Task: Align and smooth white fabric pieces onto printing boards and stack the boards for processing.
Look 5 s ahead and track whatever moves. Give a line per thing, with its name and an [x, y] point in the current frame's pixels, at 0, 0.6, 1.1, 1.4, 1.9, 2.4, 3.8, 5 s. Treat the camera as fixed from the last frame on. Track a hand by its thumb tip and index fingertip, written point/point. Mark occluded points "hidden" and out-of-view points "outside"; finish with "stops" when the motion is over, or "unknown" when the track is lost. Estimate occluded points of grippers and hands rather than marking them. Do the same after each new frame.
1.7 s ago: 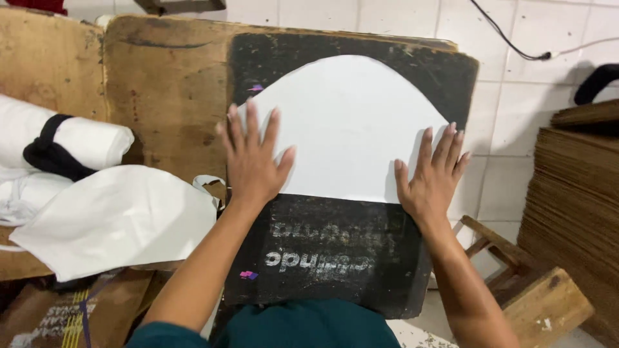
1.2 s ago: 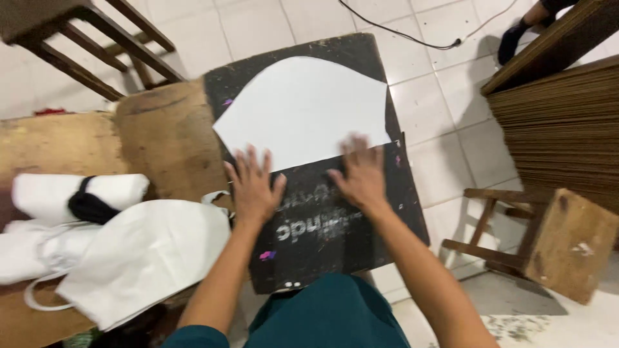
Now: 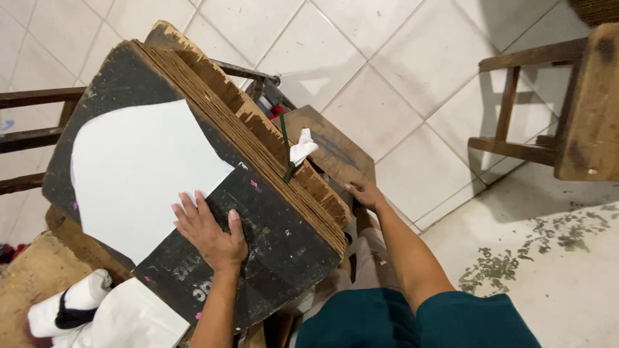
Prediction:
black printing board with pink marks: [331, 155] [329, 150] [334, 147] [348, 140] [551, 158] outside [142, 257] [175, 238]
left hand: [237, 211]/[199, 192] [239, 210]/[203, 192] [239, 209]/[203, 190] [236, 213]/[201, 194] [226, 251]/[184, 222] [229, 328]/[241, 307] [170, 333]/[150, 326] outside/[180, 336]
right hand: [343, 183]/[349, 181] [345, 185]/[353, 179] [353, 177]/[351, 164] [367, 156]/[364, 150] outside outside [244, 222]/[243, 204] [313, 304]/[294, 269]

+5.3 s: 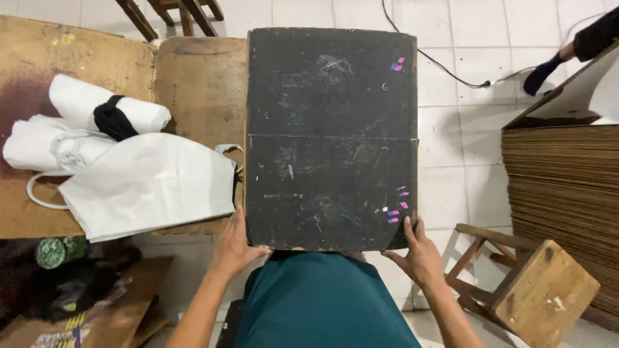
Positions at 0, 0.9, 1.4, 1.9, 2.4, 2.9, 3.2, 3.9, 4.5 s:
black printing board with pink marks: [332, 139] [315, 124] [330, 129] [334, 136] stops
white fabric sleeve piece: [150, 186] [150, 186] [150, 186] [153, 182] [159, 181] [182, 175] [286, 206] [335, 121] [339, 63]
left hand: [268, 252]/[240, 206] [254, 200]/[235, 179] [195, 187]/[197, 193] [207, 210]/[212, 208] [164, 174]/[167, 173] [203, 200]/[205, 193] [285, 218]/[266, 198] [250, 75]/[254, 69] [273, 92]/[267, 77]
right hand: [386, 256]/[404, 217] [412, 168]/[417, 185] [409, 168]/[420, 167] [409, 167]/[417, 172] [410, 169]/[421, 172] [323, 187]/[335, 137] [322, 199]/[312, 184] [428, 101]/[427, 96] [409, 84]/[411, 77]

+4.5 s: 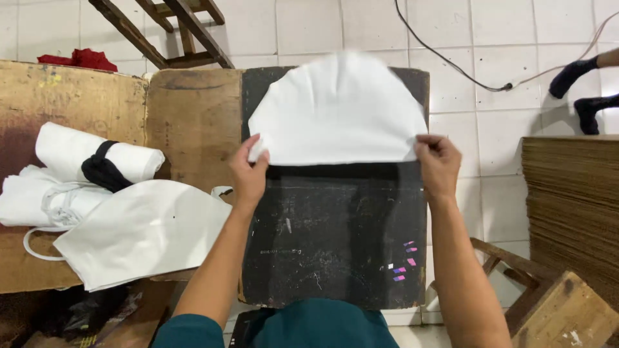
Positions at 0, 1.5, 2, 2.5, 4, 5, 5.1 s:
white fabric sleeve piece: [339, 114] [334, 123] [331, 129] [334, 132] [334, 138] stops
left hand: [265, 153]/[259, 137] [258, 168]/[256, 162] [258, 171]/[258, 168] [260, 176]/[259, 173] [298, 195]/[286, 172] [269, 146]/[243, 120] [271, 159]/[243, 133]
right hand: [416, 144]/[419, 136] [401, 163]/[410, 163] [405, 174]/[408, 169] [405, 181]/[408, 177] [378, 196]/[386, 175] [373, 143]/[391, 112] [373, 140]/[389, 109]

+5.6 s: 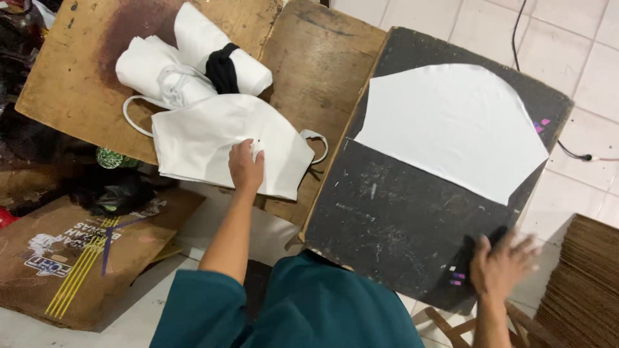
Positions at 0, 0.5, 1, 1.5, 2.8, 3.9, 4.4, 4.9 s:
black printing board with yellow print: hidden hidden hidden hidden outside [452, 189] [440, 178] [434, 181]
left hand: [260, 151]/[253, 141] [253, 143]/[250, 147] [228, 254]/[215, 240] [434, 231]/[440, 201] [492, 225]/[493, 186] [350, 200]/[348, 201] [339, 190]/[333, 173] [339, 202]/[331, 181]
right hand: [485, 237]/[521, 225] [479, 311]/[474, 323] [466, 315]/[465, 320] [449, 272]/[446, 270] outside [517, 298]/[506, 298] [504, 283]/[492, 292] [501, 289]/[502, 289]

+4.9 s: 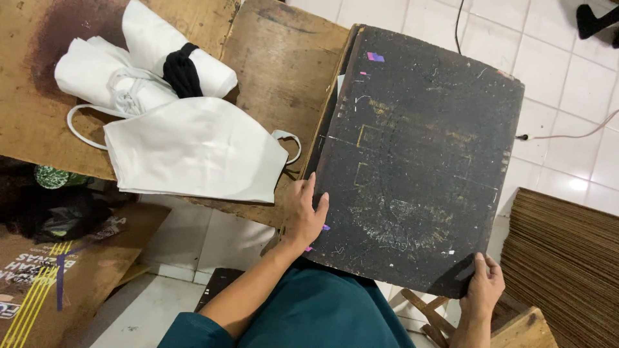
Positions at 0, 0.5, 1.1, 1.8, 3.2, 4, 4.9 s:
left hand: [326, 195]/[314, 174] [322, 202]/[306, 180] [323, 204]/[305, 180] [327, 208]/[307, 182] [311, 218]/[300, 189] [294, 234]/[292, 203] [262, 207]/[259, 209]
right hand: [481, 255]/[481, 255] [470, 263]/[475, 257] [466, 264]/[468, 257] [472, 274]/[471, 257] [462, 234]/[473, 238] [461, 234]/[468, 244] [461, 233]/[473, 240]

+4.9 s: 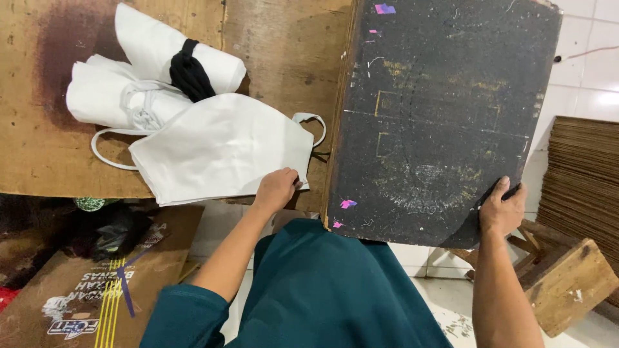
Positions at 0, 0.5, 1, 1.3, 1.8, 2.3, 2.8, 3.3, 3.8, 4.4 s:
white fabric sleeve piece: [222, 150] [223, 146] [330, 179] [464, 222] [516, 309] [515, 136] [516, 15] [459, 46] [450, 50] [461, 40]
left hand: [295, 182]/[292, 185] [204, 142]/[206, 148] unknown
right hand: [507, 180]/[520, 184] [509, 180]/[521, 185] [515, 187]/[519, 180] [561, 324]/[556, 241] outside outside outside/[614, 61] [549, 62]/[563, 52] [542, 54]/[547, 53] [520, 98]/[532, 88]

